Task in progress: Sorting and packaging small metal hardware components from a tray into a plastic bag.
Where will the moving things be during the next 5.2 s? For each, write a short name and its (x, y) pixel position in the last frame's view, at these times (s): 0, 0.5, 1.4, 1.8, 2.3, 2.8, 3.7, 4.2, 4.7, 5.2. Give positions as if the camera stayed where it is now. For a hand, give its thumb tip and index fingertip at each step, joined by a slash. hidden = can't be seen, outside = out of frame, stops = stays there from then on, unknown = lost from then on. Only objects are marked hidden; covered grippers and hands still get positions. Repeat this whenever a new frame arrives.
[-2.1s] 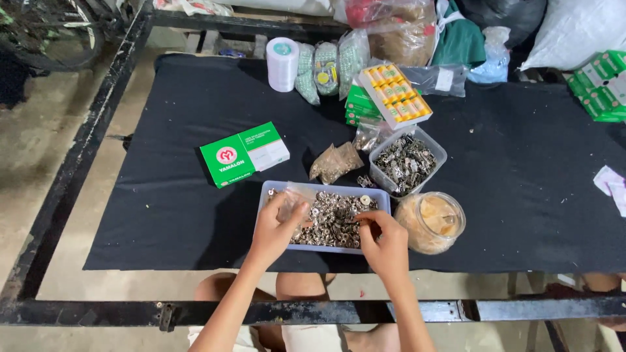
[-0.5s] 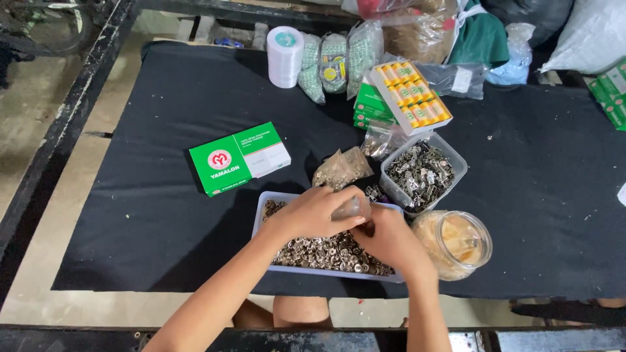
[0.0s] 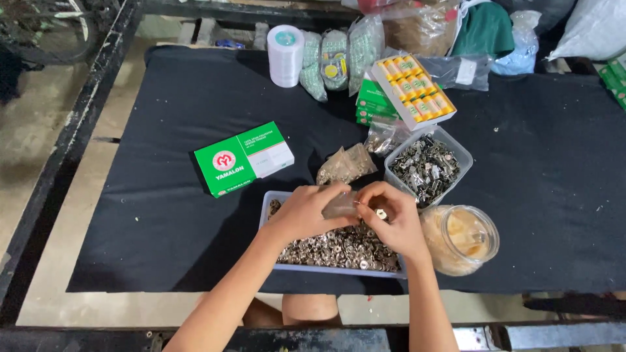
small clear plastic bag: (341, 205) (338, 199) (333, 192) (335, 205) (337, 204) (327, 185) (335, 186) (328, 187) stops
left hand: (355, 223)/(353, 193) (353, 212)/(351, 188) (349, 204)/(343, 182) (349, 225)/(344, 202) (348, 220)/(344, 201) (332, 187)/(333, 194) (338, 196)/(334, 172) (336, 192)/(343, 185) (334, 190)/(343, 186) (341, 193)/(337, 176)
right hand: (356, 206)/(362, 205) (358, 190)/(352, 193) (347, 238)/(344, 228) (356, 217)/(353, 219) (358, 201)/(353, 204) (353, 227)/(350, 216) (339, 229)/(346, 239) (331, 234)/(336, 213) (341, 235)/(338, 205) (361, 202)/(349, 209)

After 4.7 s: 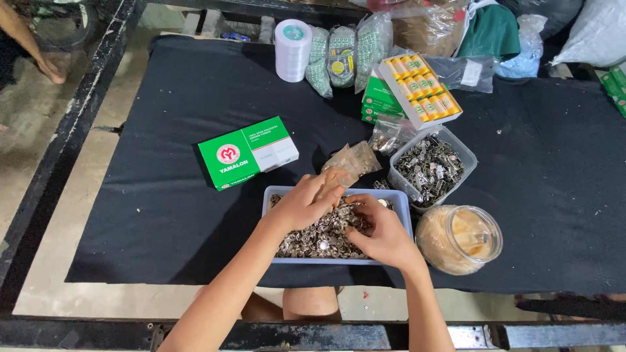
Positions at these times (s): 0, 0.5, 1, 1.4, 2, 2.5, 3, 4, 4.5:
small clear plastic bag: (335, 183) (337, 183) (336, 193) (337, 205) (333, 202) (343, 202) (341, 203) (336, 191) (331, 182)
left hand: (342, 186)/(350, 182) (350, 189)/(344, 172) (357, 223)/(339, 208) (350, 221)/(358, 209) (353, 213)/(357, 204) (361, 208)/(364, 195) (358, 222)/(357, 197) (356, 205)/(355, 182) (348, 189)/(349, 170)
right hand: (347, 231)/(344, 201) (367, 199)/(355, 205) (351, 210)/(347, 204) (347, 219)/(352, 208) (357, 209)/(355, 201) (371, 200)/(368, 198) (361, 201)/(361, 195) (369, 202)/(371, 201) (356, 214)/(348, 211)

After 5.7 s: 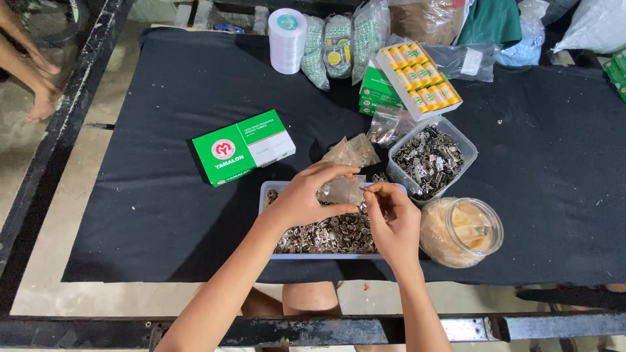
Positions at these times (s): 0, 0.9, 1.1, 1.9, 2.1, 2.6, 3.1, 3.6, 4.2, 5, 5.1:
small clear plastic bag: (341, 191) (334, 177) (337, 183) (328, 173) (331, 175) (336, 188) (335, 202) (345, 211) (350, 216) (343, 202) (341, 200)
left hand: (359, 211)/(359, 169) (347, 181)/(353, 165) (353, 191)/(356, 171) (345, 182)/(345, 158) (350, 187)/(349, 162) (362, 216)/(362, 167) (348, 205)/(353, 191) (338, 200)/(358, 195) (355, 210)/(363, 201) (360, 208)/(359, 195) (361, 206)/(358, 196)
right hand: (369, 193)/(369, 191) (343, 212)/(337, 205) (373, 190)/(377, 186) (334, 238)/(331, 224) (334, 237)/(332, 225) (365, 201)/(359, 193) (359, 202)/(358, 196) (357, 207)/(363, 204) (359, 207)/(369, 208) (373, 195)/(373, 189) (365, 199)/(366, 192)

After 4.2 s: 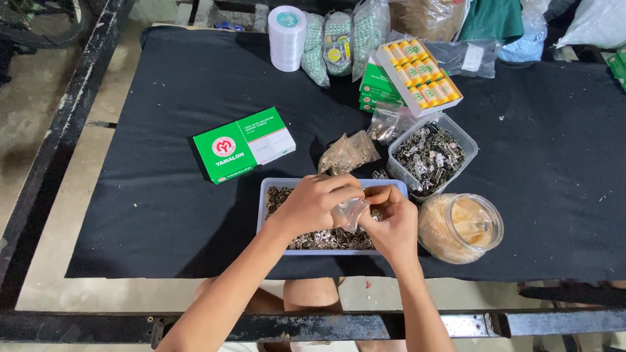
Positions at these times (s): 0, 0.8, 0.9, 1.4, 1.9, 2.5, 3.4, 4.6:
small clear plastic bag: (349, 212) (342, 198) (341, 197) (336, 200) (337, 195) (335, 179) (331, 171) (330, 166)
left hand: (354, 207)/(362, 197) (360, 204)/(359, 191) (360, 202)/(357, 192) (344, 200)/(351, 196) (340, 208)/(351, 182) (354, 188)/(344, 167) (344, 179)/(344, 157) (344, 174)/(336, 144)
right hand: (359, 204)/(369, 204) (373, 191)/(372, 186) (364, 195)/(365, 189) (352, 201)/(347, 200) (348, 205)/(343, 192) (338, 216)/(335, 211) (346, 201)/(346, 198) (331, 224)/(326, 214)

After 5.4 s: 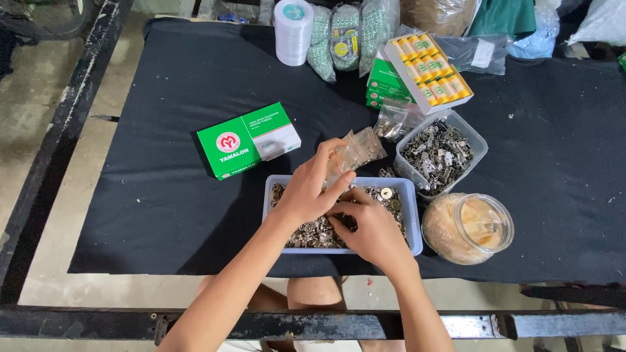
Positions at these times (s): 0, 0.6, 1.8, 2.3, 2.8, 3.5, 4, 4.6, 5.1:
small clear plastic bag: (338, 165) (349, 189) (336, 162) (330, 160) (321, 158) (322, 159) (328, 162) (328, 163) (335, 164)
left hand: (356, 174)/(347, 141) (363, 204)/(367, 174) (344, 172)/(342, 139) (340, 168)/(340, 138) (326, 163)/(332, 135) (326, 158)/(334, 134) (334, 166)/(342, 143) (333, 164)/(343, 142) (344, 170)/(354, 168)
right hand: (334, 218)/(328, 215) (381, 188)/(373, 183) (322, 226)/(324, 206) (345, 207)/(340, 203) (300, 240)/(337, 205) (327, 215)/(332, 200) (323, 242)/(362, 200) (315, 212)/(330, 197) (352, 229)/(351, 216)

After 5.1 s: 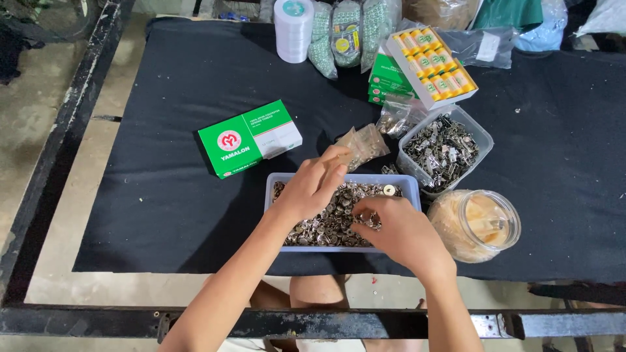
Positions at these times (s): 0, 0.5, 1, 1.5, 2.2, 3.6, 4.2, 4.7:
small clear plastic bag: (335, 160) (343, 169) (344, 168) (349, 184) (345, 171) (336, 162) (339, 164) (340, 168)
left hand: (344, 166)/(355, 164) (349, 166)/(362, 169) (349, 172)/(361, 163) (354, 181)/(364, 179) (350, 171)/(366, 158) (353, 164)/(351, 146) (355, 168)/(354, 149) (354, 169)/(358, 154)
right hand: (353, 226)/(353, 214) (339, 218)/(343, 210) (349, 209)/(348, 193) (344, 219)/(347, 202) (345, 212)/(340, 206) (357, 203)/(350, 196) (354, 204)/(351, 196) (348, 204)/(344, 197)

